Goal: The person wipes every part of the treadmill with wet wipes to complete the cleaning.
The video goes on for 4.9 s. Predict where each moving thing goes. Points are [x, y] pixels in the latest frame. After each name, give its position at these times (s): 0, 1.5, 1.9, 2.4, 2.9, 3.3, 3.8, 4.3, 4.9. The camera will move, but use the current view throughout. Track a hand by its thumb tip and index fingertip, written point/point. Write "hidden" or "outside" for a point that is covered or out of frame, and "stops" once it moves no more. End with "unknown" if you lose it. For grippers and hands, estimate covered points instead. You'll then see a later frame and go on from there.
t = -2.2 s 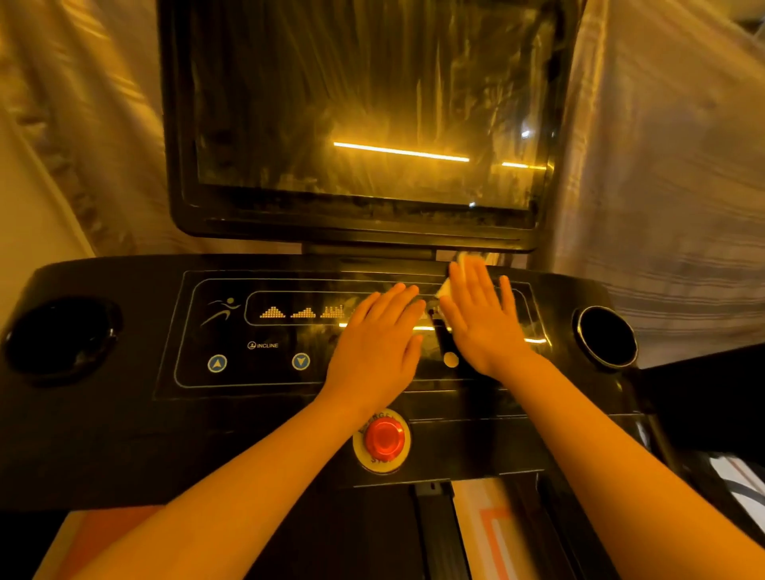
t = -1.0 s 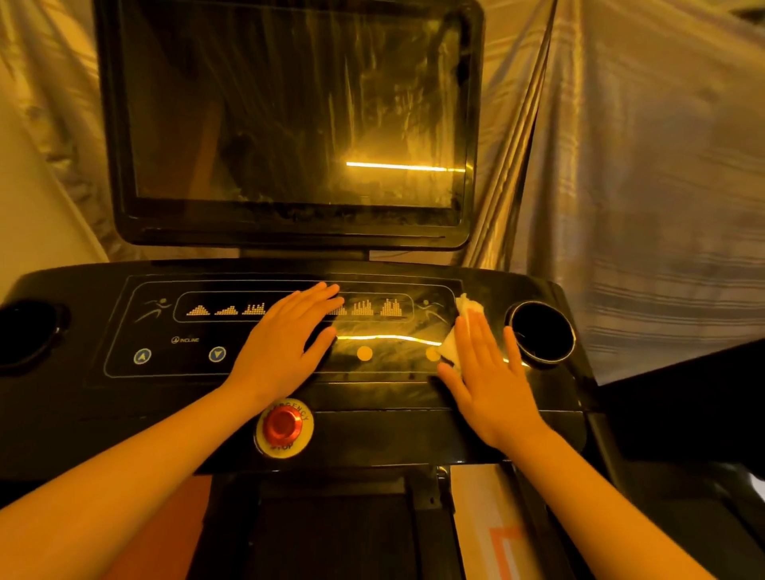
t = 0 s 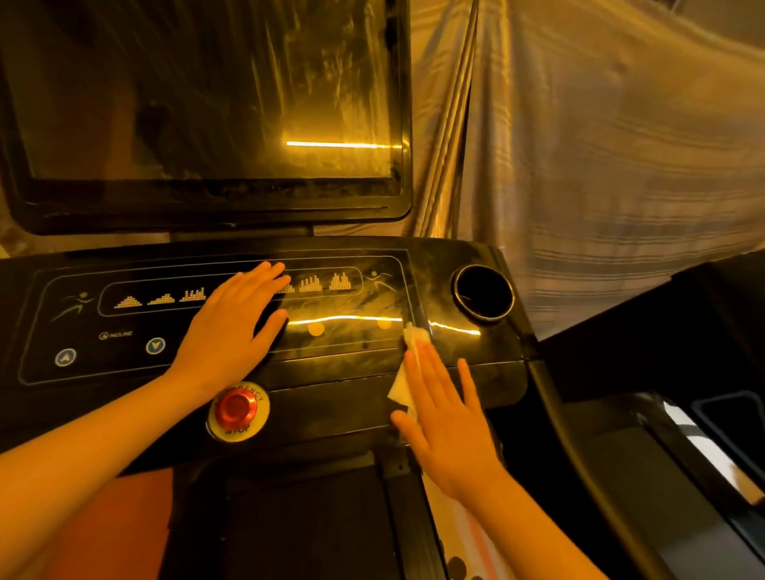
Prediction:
white wet wipe: [408, 368] [484, 348] [507, 331] [521, 287] [479, 246] [451, 247] [453, 245] [506, 257] [509, 255]
left hand: [287, 310]/[289, 272] [482, 286]/[480, 260] [477, 283]/[470, 252] [466, 277]/[441, 259] [446, 269]/[401, 252] [441, 270]/[401, 252] [444, 269]/[401, 250] [451, 268]/[403, 247] [452, 268]/[403, 247]
right hand: [394, 403]/[411, 348] [456, 384]/[485, 335] [487, 353]/[506, 315] [503, 317]/[514, 279] [502, 257]/[471, 246] [476, 258]/[437, 249] [461, 250]/[446, 226] [520, 284]/[498, 258] [512, 276]/[505, 248]

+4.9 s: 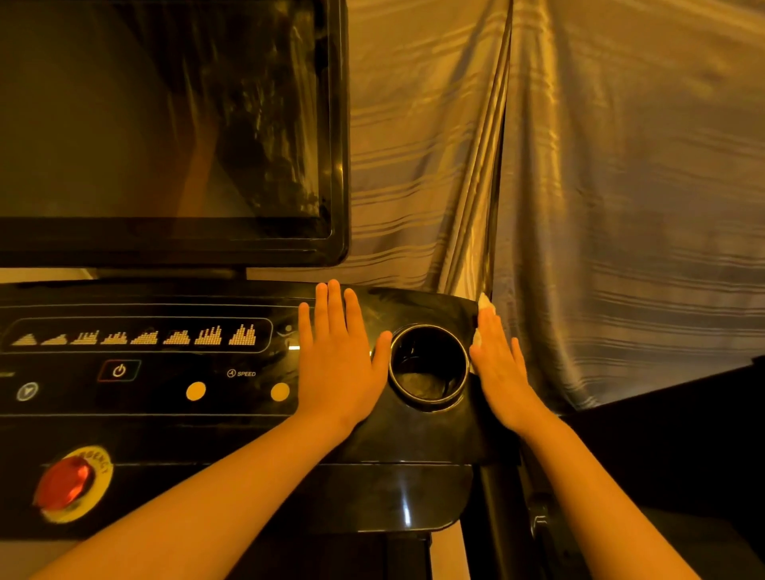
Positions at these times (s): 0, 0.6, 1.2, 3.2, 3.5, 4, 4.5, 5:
white wet wipe: [482, 313] [498, 326] [511, 410] hidden [395, 556] [391, 540] [202, 562] [68, 548]
right hand: [477, 343]/[483, 303] [475, 321]/[483, 307] [494, 421]/[509, 393] unknown

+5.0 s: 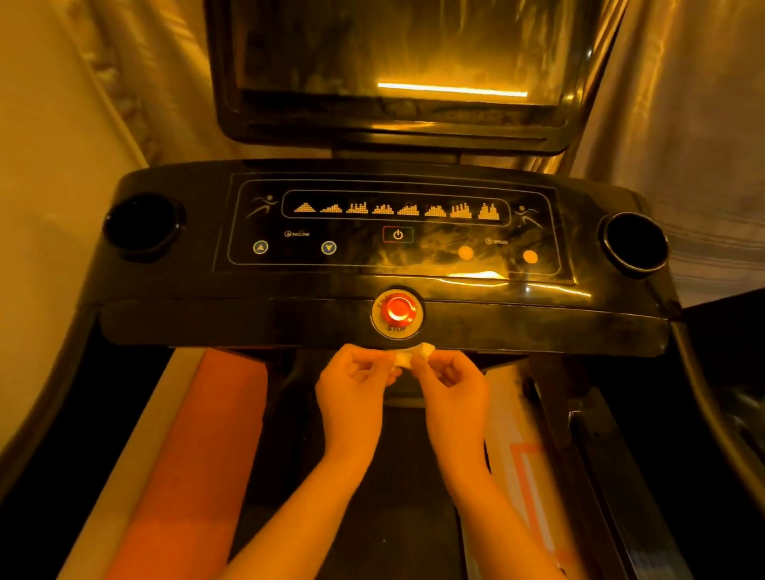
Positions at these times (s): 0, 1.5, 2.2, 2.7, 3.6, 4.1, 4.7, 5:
white wet wipe: [411, 355] [89, 331] [167, 331] [398, 296] [373, 323] [612, 246] [618, 207] [651, 231]
left hand: [389, 354]/[388, 358] [81, 326]/[93, 319] [172, 328]/[181, 335] [329, 253]/[333, 242] [319, 250]/[323, 233] stops
right hand: [416, 353]/[417, 360] [83, 368]/[89, 332] [155, 343]/[163, 337] [416, 299]/[421, 295] [385, 339]/[379, 313] [627, 245]/[626, 232] [630, 205]/[625, 213] [666, 238]/[662, 235]

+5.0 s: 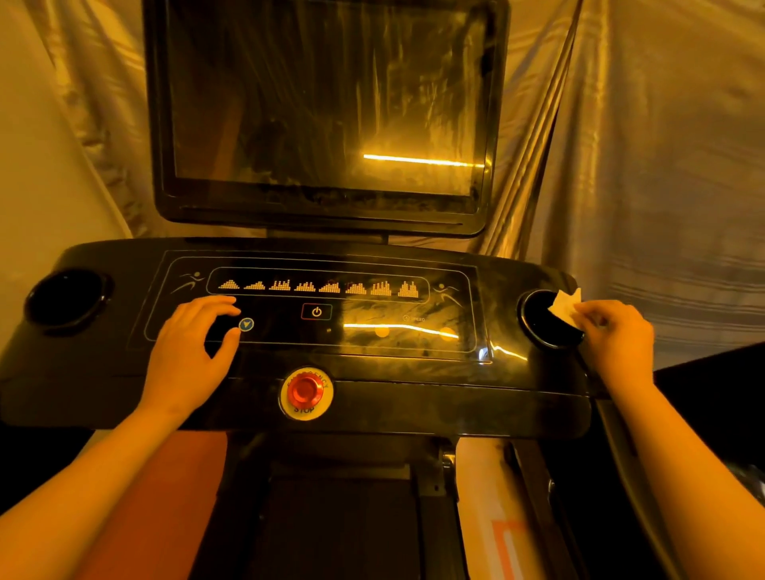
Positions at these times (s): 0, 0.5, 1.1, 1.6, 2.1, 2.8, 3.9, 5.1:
white wet wipe: [567, 307] [516, 318] [575, 319] [368, 308] [80, 319] [99, 273] [49, 340] [31, 301]
left hand: [236, 329]/[240, 311] [236, 328]/[239, 312] [236, 329]/[240, 312] [231, 329]/[238, 307] [33, 339]/[9, 309] [44, 341]/[25, 318] [41, 347]/[27, 320] [41, 347]/[26, 319]
right hand: [579, 315]/[577, 311] [527, 323]/[526, 315] [582, 325]/[579, 326] [383, 312]/[378, 299] [87, 300]/[84, 294] [106, 275]/[103, 275] [70, 349]/[51, 354] [40, 299]/[28, 303]

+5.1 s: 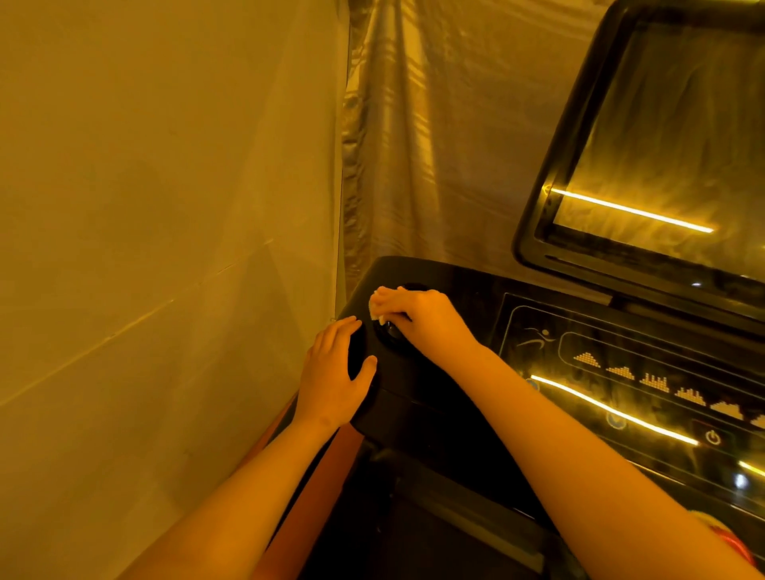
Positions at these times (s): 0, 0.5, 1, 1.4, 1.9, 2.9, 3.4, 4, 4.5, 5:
white wet wipe: [379, 307] [426, 339] [550, 239] [530, 232] [535, 220] [634, 40] [560, 238] [648, 59] [659, 118] [597, 246]
left hand: [372, 352]/[360, 318] [372, 352]/[360, 318] [495, 256]/[475, 225] [510, 253]/[504, 247] [513, 253]/[502, 252] [524, 252]/[508, 264] [515, 253]/[501, 267] stops
right hand: [389, 309]/[373, 307] [443, 347]/[422, 342] [560, 247]/[543, 236] [543, 280]/[523, 247] [535, 270]/[525, 228] [600, 81]/[624, 17] [567, 291]/[552, 246] [630, 96]/[637, 38] [638, 160]/[643, 107] [601, 284]/[585, 240]

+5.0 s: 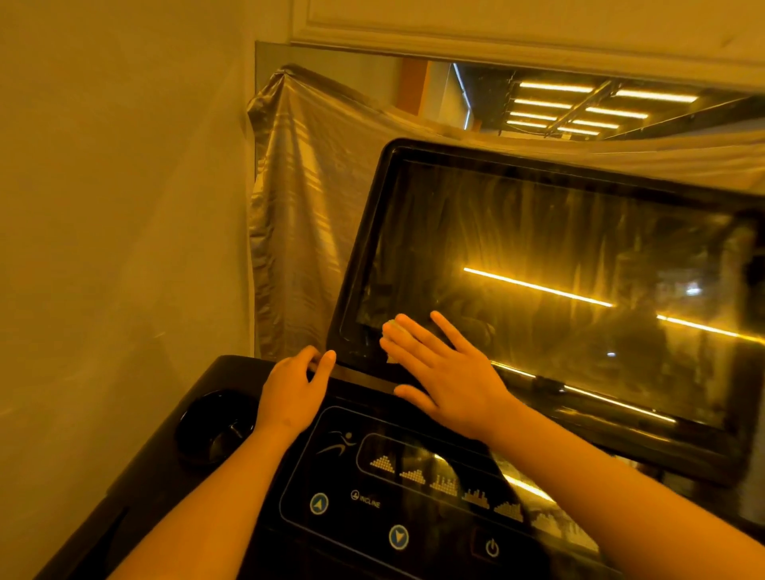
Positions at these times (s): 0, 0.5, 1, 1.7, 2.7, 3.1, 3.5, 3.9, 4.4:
white wet wipe: [393, 343] [453, 194] [452, 238] [439, 332] [489, 310] [470, 370] [518, 262] [554, 177] [524, 332]
right hand: [394, 382]/[388, 336] [438, 221]/[452, 174] [430, 277]/[447, 226] [433, 372]/[436, 320] [472, 358]/[484, 300] [473, 424]/[466, 366] [507, 300]/[514, 255] [531, 204]/[557, 156] [505, 379]/[524, 318]

